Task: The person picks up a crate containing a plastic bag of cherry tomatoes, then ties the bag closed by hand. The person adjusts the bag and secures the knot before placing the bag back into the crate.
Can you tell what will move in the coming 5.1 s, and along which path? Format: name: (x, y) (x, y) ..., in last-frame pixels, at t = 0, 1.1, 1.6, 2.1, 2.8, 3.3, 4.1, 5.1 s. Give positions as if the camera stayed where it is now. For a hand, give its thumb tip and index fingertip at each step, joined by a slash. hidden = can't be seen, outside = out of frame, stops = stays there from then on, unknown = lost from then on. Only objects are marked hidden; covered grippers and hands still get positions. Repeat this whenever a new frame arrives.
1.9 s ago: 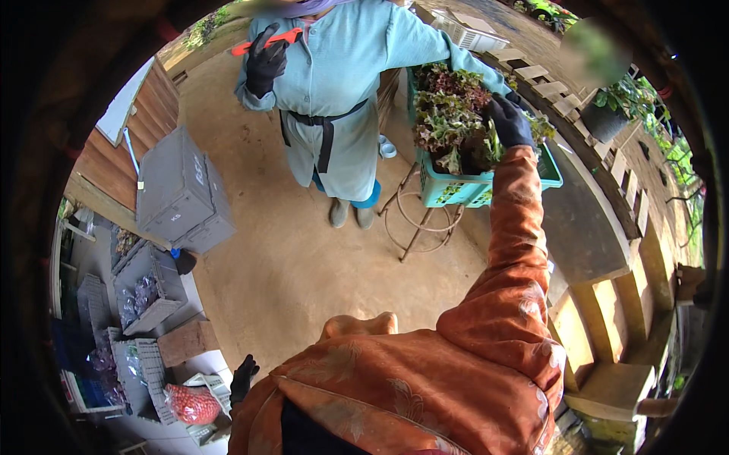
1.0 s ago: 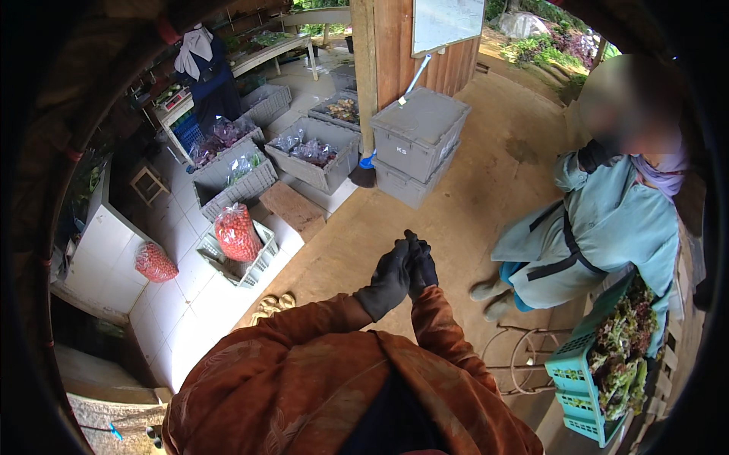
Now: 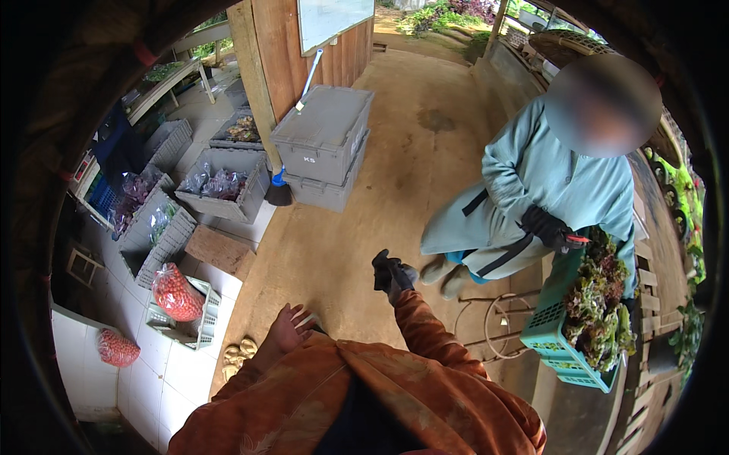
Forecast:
black work glove: (384, 271) (351, 125) (388, 92) (415, 62) (441, 49) (422, 38) (414, 17) (407, 7)
black work glove: (402, 280) (372, 134) (406, 95) (424, 67) (446, 54) (434, 41) (431, 20) (415, 9)
left hand: (287, 302)/(302, 306) (341, 133)/(359, 145) (380, 93)/(383, 92) (417, 50)/(419, 56) (447, 43)/(444, 44) (422, 29)/(420, 34) (416, 20)/(414, 18) (408, 8)/(410, 8)
right hand: (388, 258)/(383, 261) (363, 125)/(352, 126) (396, 89)/(386, 89) (423, 56)/(419, 54) (445, 48)/(441, 48) (437, 32)/(430, 31) (431, 17)/(424, 16) (412, 10)/(409, 9)

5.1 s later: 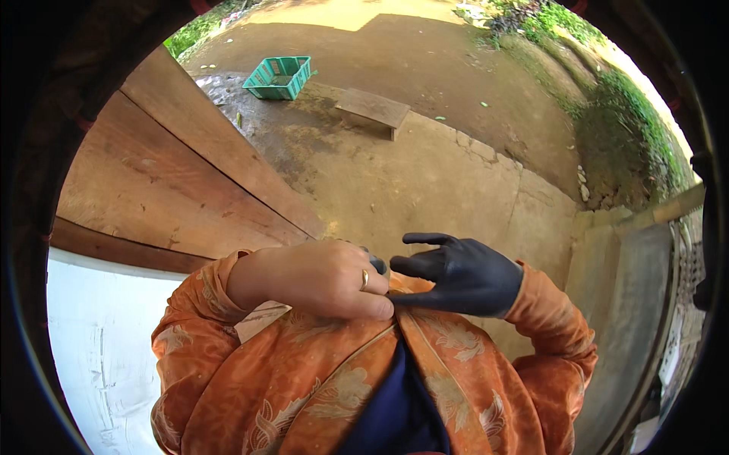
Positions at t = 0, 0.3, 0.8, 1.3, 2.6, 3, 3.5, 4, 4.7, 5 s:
black work glove: (374, 264) (345, 142) (322, 47) (273, 24) (196, 62) (167, 79) (120, 66) hidden hidden hidden
black work glove: (465, 276) (490, 105) (405, 27) outside (198, 50) (165, 79) (118, 66) (61, 72) hidden hidden
left hand: (368, 308)/(388, 308) (427, 139)/(447, 105) (361, 58)/(383, 30) (310, 18)/(325, 3) (198, 55)/(187, 57) (158, 77)/(151, 81) (138, 109)/(134, 113) (160, 103)/(158, 107) (155, 101)/(153, 104) (153, 109)/(151, 112)
right hand: (416, 305)/(392, 279) (466, 130)/(433, 124) (408, 40)/(389, 42) outside/(336, 6) (195, 42)/(191, 47) (172, 80)/(162, 89) (118, 56)/(111, 62) unknown

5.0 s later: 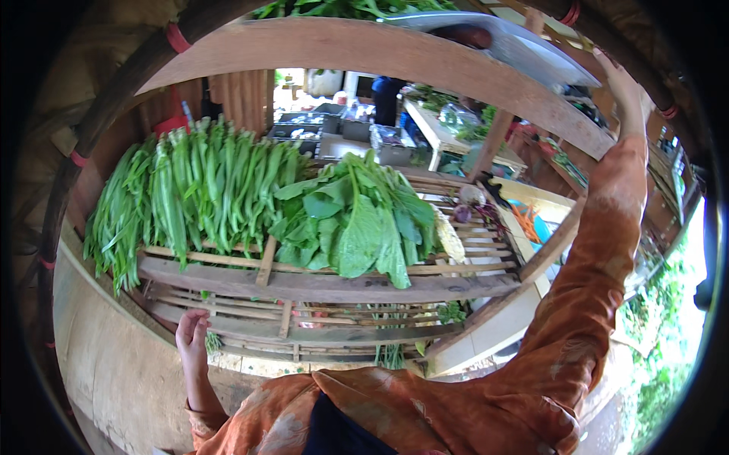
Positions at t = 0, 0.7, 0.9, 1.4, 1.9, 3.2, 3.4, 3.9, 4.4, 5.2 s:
left hand: (202, 318)/(204, 312) (244, 256)/(248, 247) (243, 260)/(246, 251) (239, 265)/(244, 259) (239, 268)/(244, 262) (248, 269)/(253, 264) (251, 269)/(256, 265) (252, 284)/(254, 277) outside (123, 434)/(123, 432)
right hand: (593, 51)/(593, 45) (567, 215)/(591, 210) (564, 216)/(588, 213) (565, 217)/(588, 215) (566, 217)/(589, 215) (568, 217)/(588, 215) (566, 228)/(569, 215) outside unknown

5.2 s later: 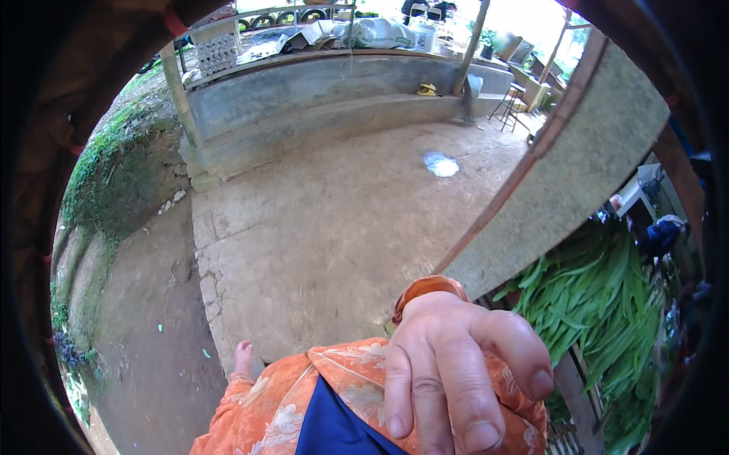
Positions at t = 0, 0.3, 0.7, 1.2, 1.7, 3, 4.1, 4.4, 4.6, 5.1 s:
left hand: (252, 347)/(251, 342) (239, 345)/(238, 343) (227, 231)/(228, 231) (343, 155)/(345, 155) (353, 147)/(353, 149) (447, 113)/(447, 115) (498, 111)/(497, 113) (516, 107)/(516, 109) (534, 98)/(535, 101) (545, 86)/(546, 87)
right hand: (545, 367)/(544, 400) (421, 138)/(387, 118) (354, 190)/(356, 189) (399, 286)/(397, 293) (458, 176)/(458, 179) (520, 143)/(518, 146) (541, 138)/(540, 140) stops

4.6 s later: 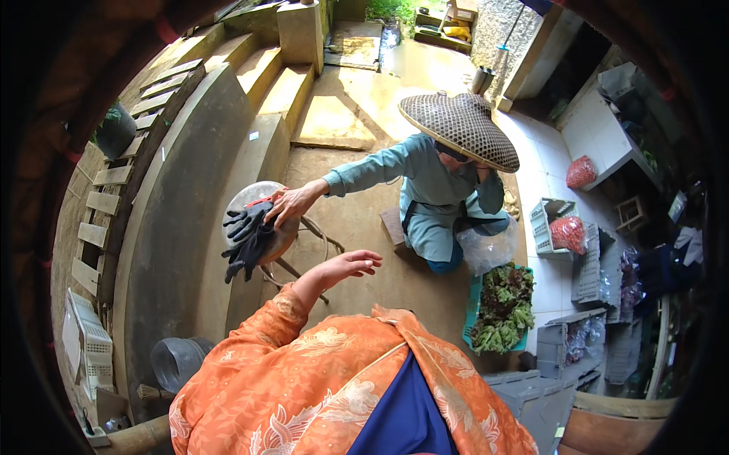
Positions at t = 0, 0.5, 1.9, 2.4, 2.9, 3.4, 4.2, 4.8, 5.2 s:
left hand: (367, 262)/(376, 257) (348, 52)/(351, 49) (380, 83)/(380, 84) (401, 65)/(399, 67) (449, 63)/(449, 66) (484, 61)/(491, 64) (540, 98)/(541, 106) (548, 92)/(550, 97) (553, 99)/(555, 102)
right hand: (441, 334)/(440, 334) (442, 284)/(441, 285) (363, 117)/(367, 116) (388, 93)/(390, 95) (465, 79)/(461, 80) (529, 93)/(531, 86) (583, 92)/(584, 84) (586, 95)/(584, 90) (572, 115)/(571, 116)

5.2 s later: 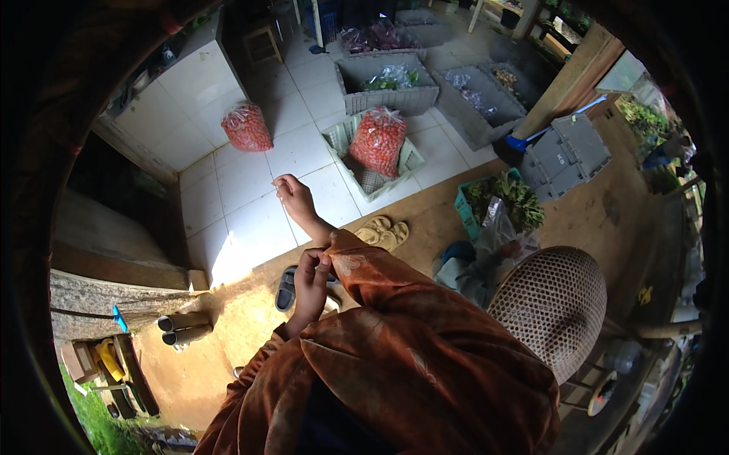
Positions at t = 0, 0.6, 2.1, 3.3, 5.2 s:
pale green plastic crate: (374, 158) (374, 158) (374, 158) (315, 179) outside
plastic bag of cherry tomatoes: (378, 141) (378, 141) (378, 141) (325, 159) outside
left hand: (335, 262)/(328, 252) (402, 224)/(402, 226) (328, 188)/(331, 194) (323, 213)/(325, 215) outside
right hand: (280, 183)/(277, 183) (360, 238)/(362, 237) (433, 144)/(428, 153) (348, 123)/(346, 131) outside

